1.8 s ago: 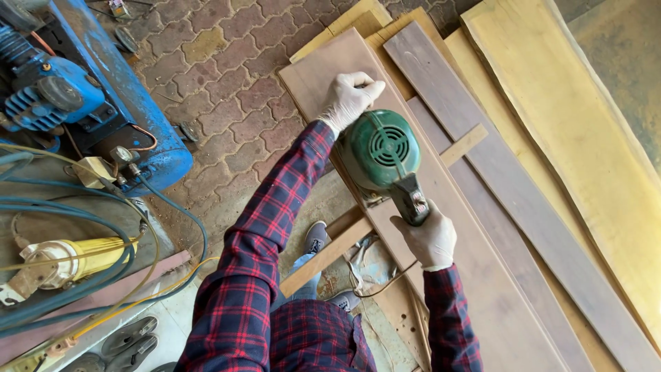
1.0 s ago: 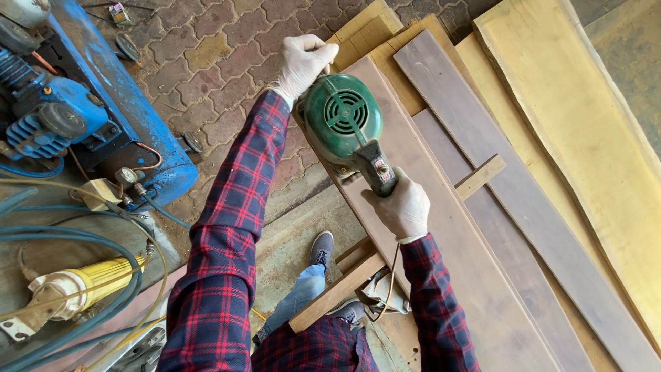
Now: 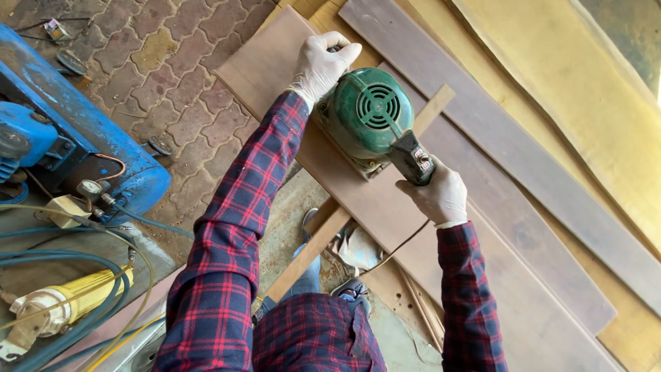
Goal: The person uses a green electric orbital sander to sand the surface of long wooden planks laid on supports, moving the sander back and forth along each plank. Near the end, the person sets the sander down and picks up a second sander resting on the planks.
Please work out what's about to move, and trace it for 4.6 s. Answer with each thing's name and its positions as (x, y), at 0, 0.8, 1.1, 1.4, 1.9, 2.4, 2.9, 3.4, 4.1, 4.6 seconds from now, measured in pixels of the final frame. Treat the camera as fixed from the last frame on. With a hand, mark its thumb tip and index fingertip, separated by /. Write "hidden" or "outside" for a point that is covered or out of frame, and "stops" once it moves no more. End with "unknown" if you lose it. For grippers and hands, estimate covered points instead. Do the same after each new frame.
green electric orbital sander: (372, 121) (476, 245) (508, 291) (535, 328) (527, 341) (456, 278) (399, 201) (428, 209) (516, 242) (478, 209)
left hand: (357, 47)/(352, 58) (480, 188)/(470, 192) (515, 243)/(502, 241) (543, 288)/(528, 283) (534, 303)/(520, 300) (451, 223)/(446, 229) (392, 132)/(385, 143) (425, 146)/(414, 158) (523, 187)/(509, 187) (479, 149)/(468, 152)
right hand: (398, 184)/(417, 163) (484, 304)/(500, 288) (514, 342)/(530, 326) outside/(555, 359) outside/(545, 364) (467, 327)/(484, 306) (416, 260)/(432, 242) (446, 266)/(465, 247) (518, 292)/(536, 285) (488, 262)/(505, 245)

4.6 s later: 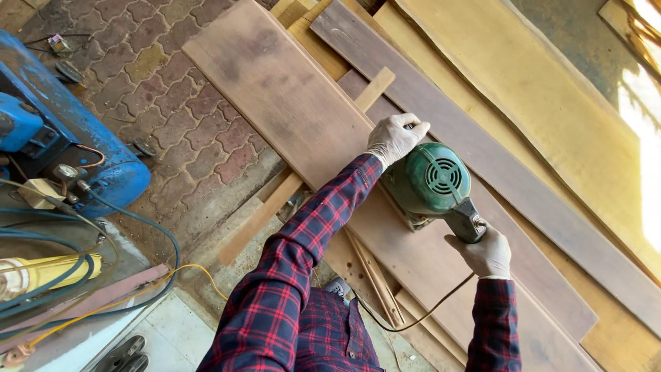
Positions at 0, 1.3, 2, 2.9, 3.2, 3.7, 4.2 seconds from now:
green electric orbital sander: (434, 185) (291, 67) (315, 80) (439, 201) (474, 254) (488, 281) (442, 221)
left hand: (428, 124)/(420, 129) outside/(268, 9) (298, 8)/(294, 25) (439, 139)/(431, 143) (478, 200)/(467, 202) (495, 233)/(484, 232) (442, 164)/(433, 165)
right hand: (447, 238)/(464, 222) (322, 127)/(340, 108) (340, 142)/(357, 124) (443, 258)/(461, 249) (476, 307)/(493, 304) (489, 333)/(503, 330) (447, 275)/(464, 266)

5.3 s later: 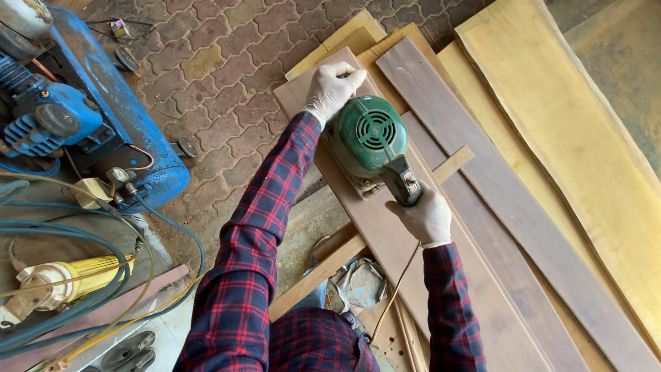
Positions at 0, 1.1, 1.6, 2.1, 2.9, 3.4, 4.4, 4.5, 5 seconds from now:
green electric orbital sander: (370, 142) (382, 139) (416, 213) (468, 308) outside (479, 343) (378, 191) (377, 185) (395, 218)
left hand: (363, 74)/(359, 85) (378, 66)/(371, 79) (414, 142)/(404, 154) (469, 241)/(458, 246) (533, 370)/(519, 362) (481, 289)/(473, 287) (368, 120)/(360, 136) (365, 115)/(358, 130) (386, 151)/(380, 161)
right hand: (388, 205)/(407, 192) (400, 206)/(419, 190) (429, 283)/(451, 268) outside/(501, 358) outside outside (396, 256)/(415, 241) (395, 251)/(414, 236) (411, 283)/(432, 269)

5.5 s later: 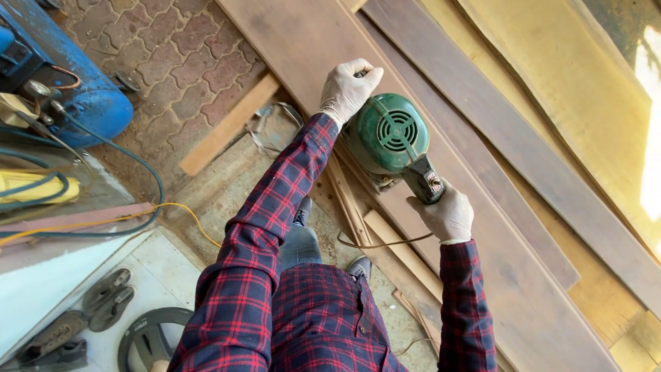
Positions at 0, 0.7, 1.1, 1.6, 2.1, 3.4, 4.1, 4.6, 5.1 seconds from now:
green electric orbital sander: (390, 139) (481, 245) (526, 291) (551, 312) (511, 248) (426, 106) (440, 127) (402, 126) (449, 174)
left hand: (378, 70)/(374, 80) (475, 190)/(467, 197) (530, 250)/(520, 251) (562, 272)/(551, 270) (520, 196)/(508, 199) (425, 34)/(415, 45) (442, 61)/(433, 68) (403, 60)/(397, 66) (455, 112)/(449, 116)
right hand: (410, 199)/(428, 185) (490, 295)/(509, 279) (530, 333)/(550, 333) (550, 351)/(564, 342) (511, 297)/(531, 296) (438, 171)/(455, 158) (451, 189)/(469, 183) (417, 190)/(436, 179) (457, 239)/(475, 230)

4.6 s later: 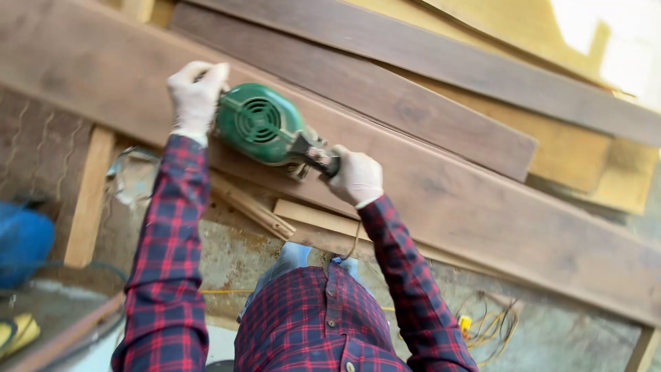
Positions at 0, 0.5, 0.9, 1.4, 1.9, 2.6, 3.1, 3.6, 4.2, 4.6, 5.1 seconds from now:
green electric orbital sander: (266, 128) (339, 144) (446, 164) (515, 171) (513, 170) (401, 124) (331, 100) (338, 108) (412, 157) (481, 198) (551, 224)
left hand: (223, 68)/(224, 76) (306, 85)/(304, 91) (420, 108)/(414, 114) (501, 134)/(491, 136) (494, 135)/(487, 137) (367, 76)/(363, 84) (292, 47)/(291, 57) (295, 55)/(294, 68) (378, 110)/(373, 120) (456, 164)/(452, 168) (541, 197)/(529, 197)
right hand: (320, 176)/(333, 155) (383, 196)/(396, 178) (475, 207)/(485, 183) (535, 207)/(551, 194) (535, 203)/(547, 186) (436, 164)/(447, 149) (376, 144)/(383, 122) (381, 152)/(389, 131) (455, 194)/(463, 173) (512, 231)/(532, 226) (569, 254)/(579, 239)

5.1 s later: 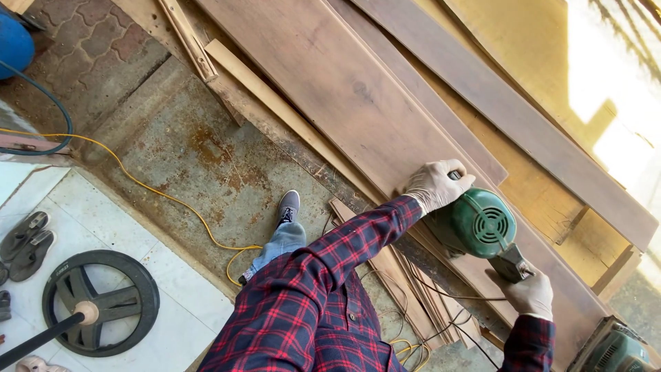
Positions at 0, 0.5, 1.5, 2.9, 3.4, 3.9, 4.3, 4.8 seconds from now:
green electric orbital sander: (478, 226) (472, 197) (391, 82) (452, 183) (407, 155) (361, 124) (391, 152) (439, 218)
left hand: (471, 177)/(462, 178) (465, 142)/(457, 147) (374, 16)/(369, 31) (439, 123)/(436, 129) (393, 93)/(387, 102) (351, 64)/(349, 68) (385, 96)/(379, 101) (437, 160)/(433, 163)
right hand: (488, 273)/(506, 267) (481, 247)/(501, 245) (416, 138)/(434, 124) (464, 234)/(479, 228) (423, 206)/(441, 195) (398, 181)/(405, 168) (423, 210)/(426, 201) (467, 276)/(472, 267)

